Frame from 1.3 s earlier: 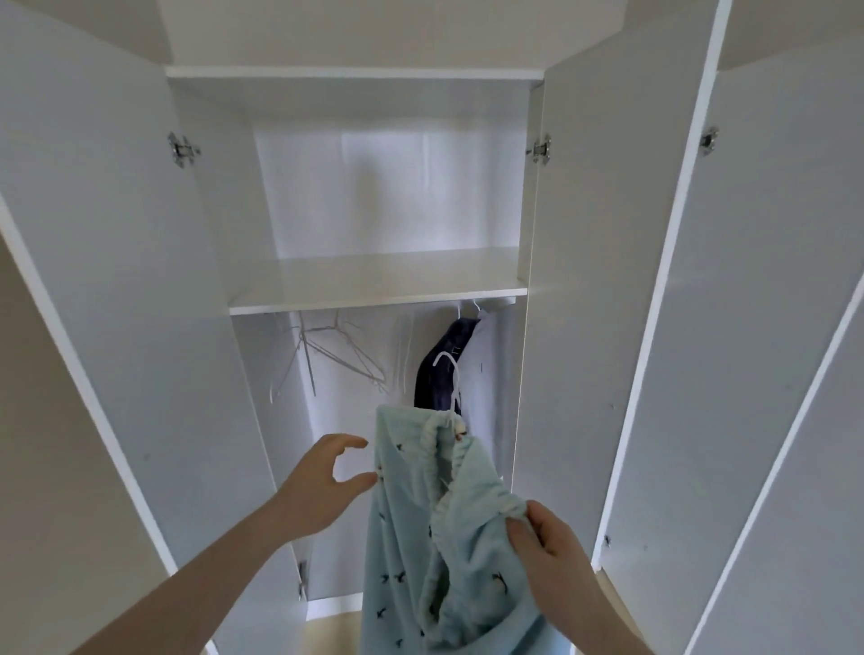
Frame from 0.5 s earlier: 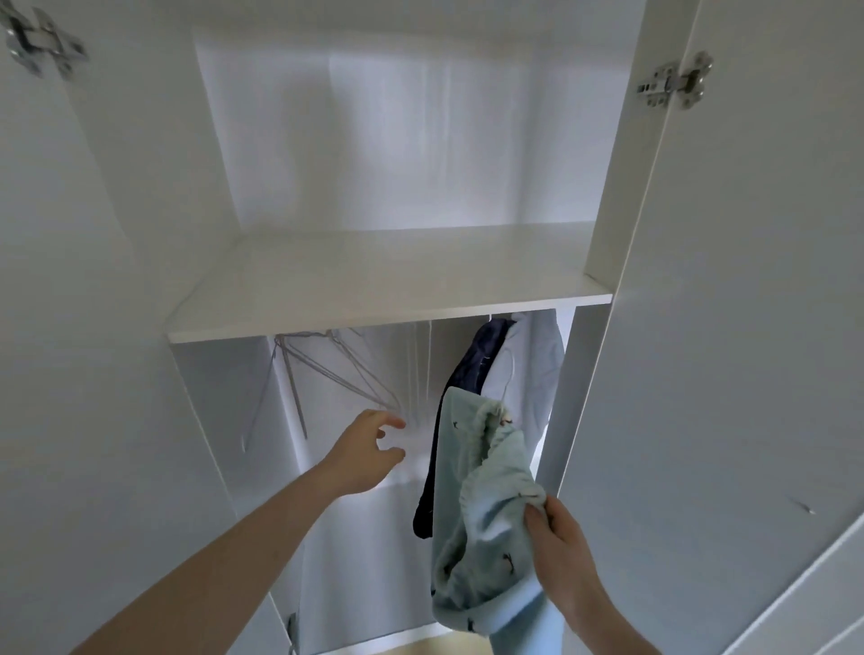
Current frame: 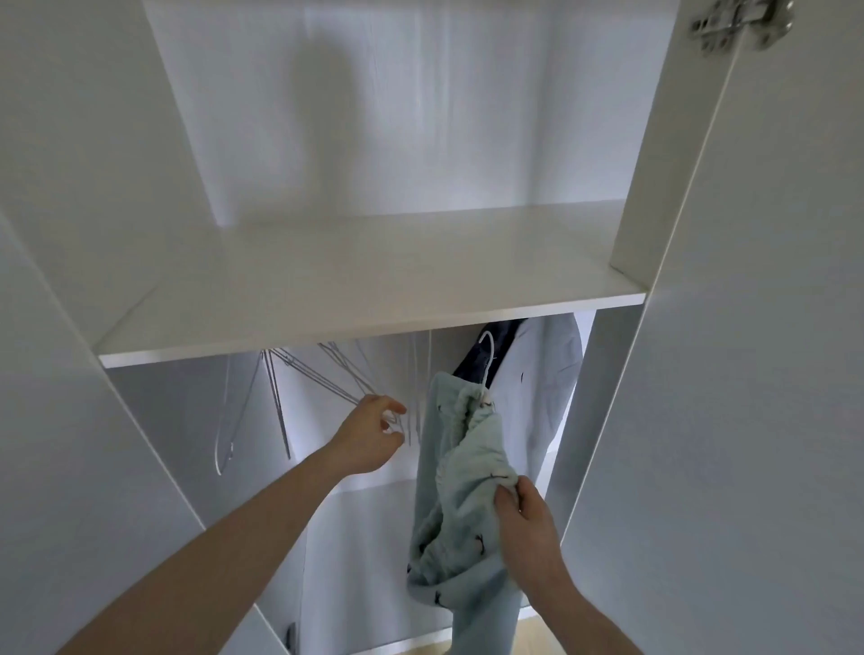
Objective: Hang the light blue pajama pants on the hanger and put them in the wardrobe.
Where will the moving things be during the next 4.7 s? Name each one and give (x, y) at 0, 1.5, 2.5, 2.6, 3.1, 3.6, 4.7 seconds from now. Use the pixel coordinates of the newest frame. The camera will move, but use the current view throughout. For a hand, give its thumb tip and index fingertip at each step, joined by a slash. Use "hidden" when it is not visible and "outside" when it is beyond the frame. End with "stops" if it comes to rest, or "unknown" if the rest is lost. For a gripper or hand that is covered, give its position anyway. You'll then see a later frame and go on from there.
light blue pajama pants: (467, 513) (393, 493) (405, 480) (408, 479) (407, 447) (427, 442) (438, 447)
white wire hanger: (483, 386) (420, 363) (411, 346) (413, 342) hidden hidden hidden
white wire hanger: (427, 375) (363, 406) (359, 408) (360, 407) (358, 403) (366, 406) (395, 426)
left hand: (400, 436)/(407, 413) (354, 417)/(363, 414) (367, 431)/(360, 398) (365, 432)/(358, 396) (361, 433)/(361, 396) (362, 419)/(375, 398) (392, 446)/(399, 440)
right hand: (504, 487)/(496, 505) (421, 439)/(415, 446) (413, 411)/(412, 420) (411, 401)/(409, 410) (435, 362)/(432, 371) (450, 384)/(447, 386) (462, 442)/(465, 421)

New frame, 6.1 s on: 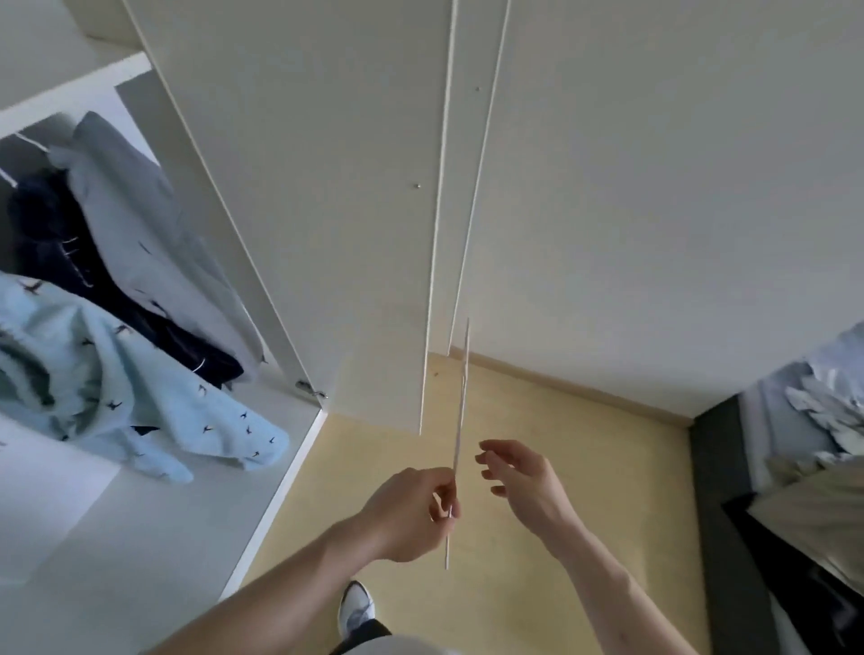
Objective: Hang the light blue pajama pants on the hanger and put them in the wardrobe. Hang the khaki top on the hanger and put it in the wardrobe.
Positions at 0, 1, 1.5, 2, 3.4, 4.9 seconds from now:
white wire hanger: (459, 439) outside outside outside outside outside
khaki zip top: (817, 527) (817, 527) (817, 527) (817, 527) outside outside
left hand: (454, 512)/(458, 512) outside outside outside outside outside
right hand: (496, 459)/(486, 448) outside outside outside outside outside

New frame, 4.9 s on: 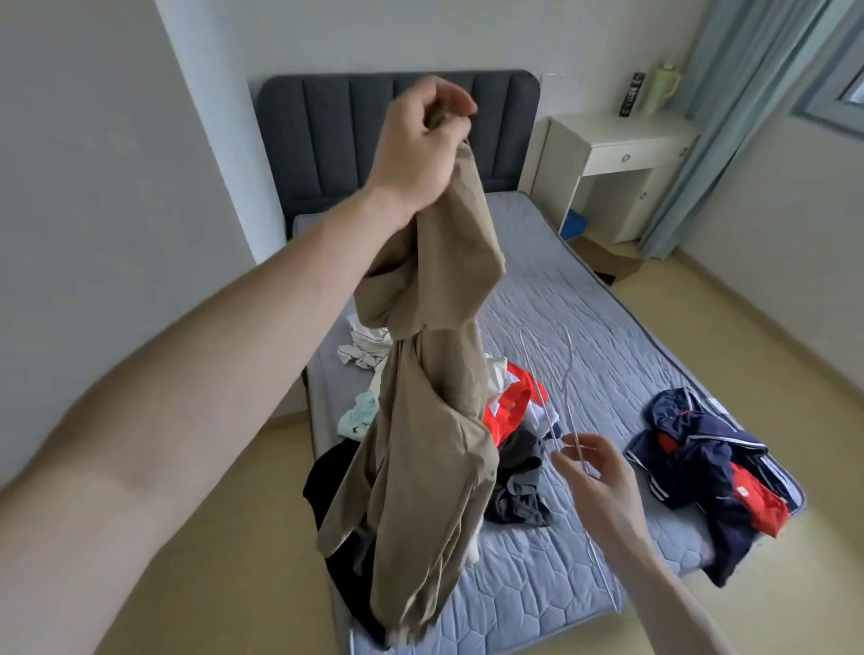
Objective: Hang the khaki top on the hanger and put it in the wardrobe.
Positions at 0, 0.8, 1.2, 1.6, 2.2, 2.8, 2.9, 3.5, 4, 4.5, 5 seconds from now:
white wire hanger: (567, 452) (547, 472) (508, 482) (495, 507) (480, 499) (542, 528) (549, 502) (539, 422) (546, 384) (562, 375) (584, 133)
khaki zip top: (425, 385) (454, 388) (446, 401) (446, 401) (446, 401) (446, 401) (446, 401) (460, 394) (529, 389) (504, 419) (439, 379)
black garment: (340, 533) (340, 533) (340, 533) (368, 537) (392, 509) (393, 570) (399, 568) (388, 586) stops
left hand: (455, 130)/(467, 120) (421, 440)/(415, 432) (417, 595)/(421, 587) (410, 613)/(399, 593) (381, 480)/(394, 490) (367, 567)/(375, 568) (382, 552)/(392, 552) (473, 453)/(466, 457) (495, 386)/(492, 377) (488, 339)/(501, 259) (337, 339)/(340, 342)
right hand: (554, 455)/(562, 446) (548, 481)/(547, 476) (523, 510)/(522, 509) (510, 531)/(511, 531) (497, 538)/(502, 538) (557, 553)/(565, 555) (563, 539)/(570, 540) (559, 451)/(566, 452) (542, 433)/(542, 411) (527, 421)/(549, 399) (535, 179)/(588, 172)

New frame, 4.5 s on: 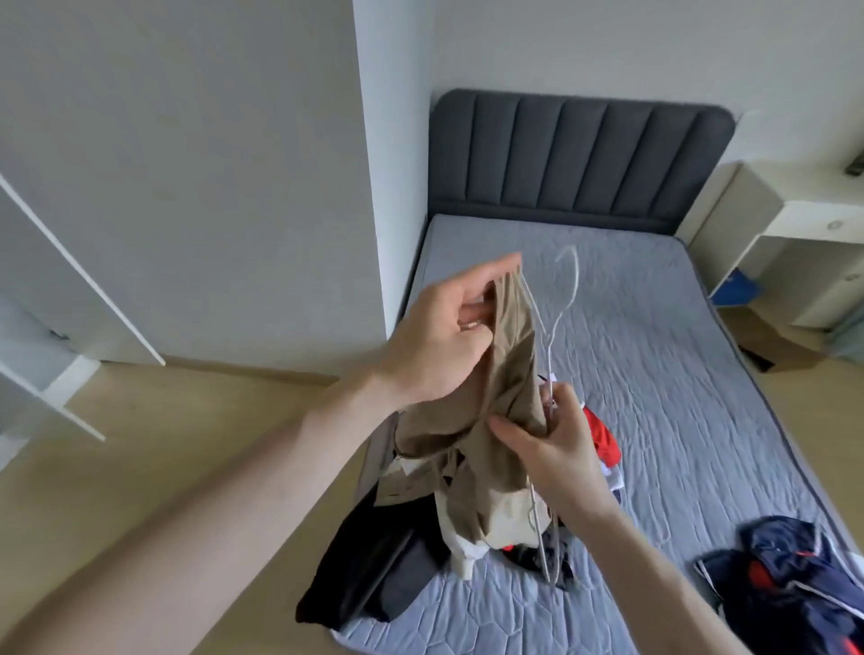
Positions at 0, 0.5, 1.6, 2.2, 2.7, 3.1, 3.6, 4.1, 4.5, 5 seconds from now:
white wire hanger: (548, 392) (562, 145) outside outside outside outside (484, 133) (429, 276) (354, 292) (317, 284)
khaki zip top: (479, 412) (432, 354) (464, 370) (407, 255) (368, 304) (366, 328) (326, 341) (203, 422) (215, 398) (256, 365)
left hand: (474, 327)/(509, 259) (359, 291)/(357, 292) (431, 399)/(431, 406) (367, 330)/(376, 329) (309, 368)/(327, 368) (320, 358)/(317, 346) (197, 212)/(185, 256) (165, 195)/(148, 228) (148, 173)/(107, 209) (237, 161)/(232, 207)
right hand: (495, 419)/(531, 412) (521, 182)/(554, 179) (477, 43)/(500, 34) outside outside outside (476, 164)/(474, 156) (480, 225)/(443, 259) (399, 255)/(369, 294) (346, 241)/(329, 297)

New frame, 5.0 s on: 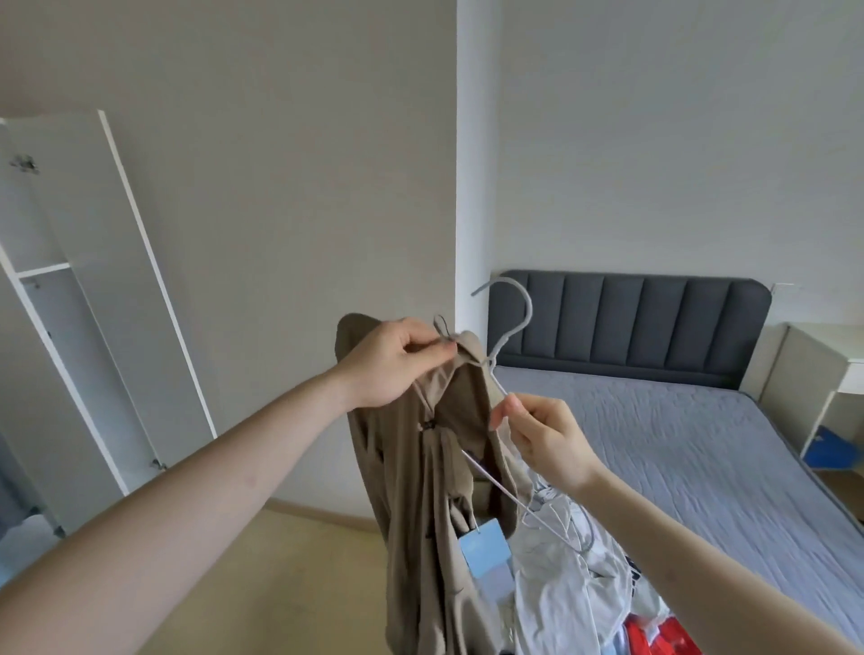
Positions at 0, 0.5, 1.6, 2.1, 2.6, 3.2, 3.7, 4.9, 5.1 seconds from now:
white wire hanger: (486, 419) (503, 420) (399, 297) (395, 283) (395, 289) (416, 295) (435, 287) (439, 292) (421, 263)
khaki zip top: (425, 479) (412, 474) (334, 425) (343, 417) (359, 429) (345, 429) (369, 429) (382, 441) (395, 423)
left hand: (454, 346)/(446, 371) (457, 326)/(449, 333) (330, 247)/(312, 255) (320, 244)/(303, 258) (329, 266)/(309, 276) (347, 272)/(325, 291) (374, 269)/(341, 289) (393, 285)/(364, 311) (375, 266)/(350, 295)
right hand: (508, 391)/(492, 428) (539, 383)/(521, 415) (556, 412)/(534, 404) (589, 351)/(593, 357) (596, 296)/(610, 300) (550, 289)/(585, 273) (418, 345)/(401, 368) (414, 378)/(411, 378) (414, 415)/(408, 418)

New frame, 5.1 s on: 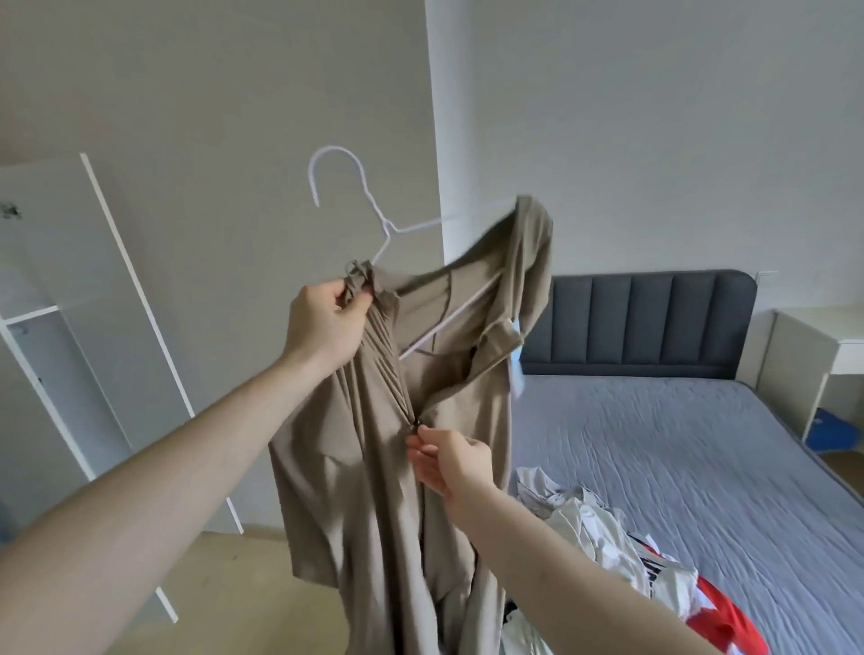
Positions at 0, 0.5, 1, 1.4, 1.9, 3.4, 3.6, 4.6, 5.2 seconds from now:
white wire hanger: (412, 284) (412, 312) (400, 304) (373, 293) (366, 295) (353, 326) (355, 333) (424, 348) (411, 378)
khaki zip top: (398, 446) (375, 463) (345, 455) (324, 450) (350, 453) (346, 468) (357, 463) (422, 493) (407, 501)
left hand: (366, 291)/(344, 321) (362, 296)/(330, 325) (347, 278)/(306, 303) (318, 269)/(279, 302) (305, 268)/(263, 303) (274, 312)/(260, 318) (282, 329)/(276, 330) (368, 352)/(357, 328) (438, 471)/(437, 480)
right hand: (416, 435)/(410, 438) (452, 438)/(457, 460) (552, 330)/(538, 338) (535, 311)/(550, 328) (532, 344)/(521, 349) (549, 264)/(545, 266) (551, 245)/(546, 248) (449, 296)/(451, 306) (426, 332)/(434, 334)

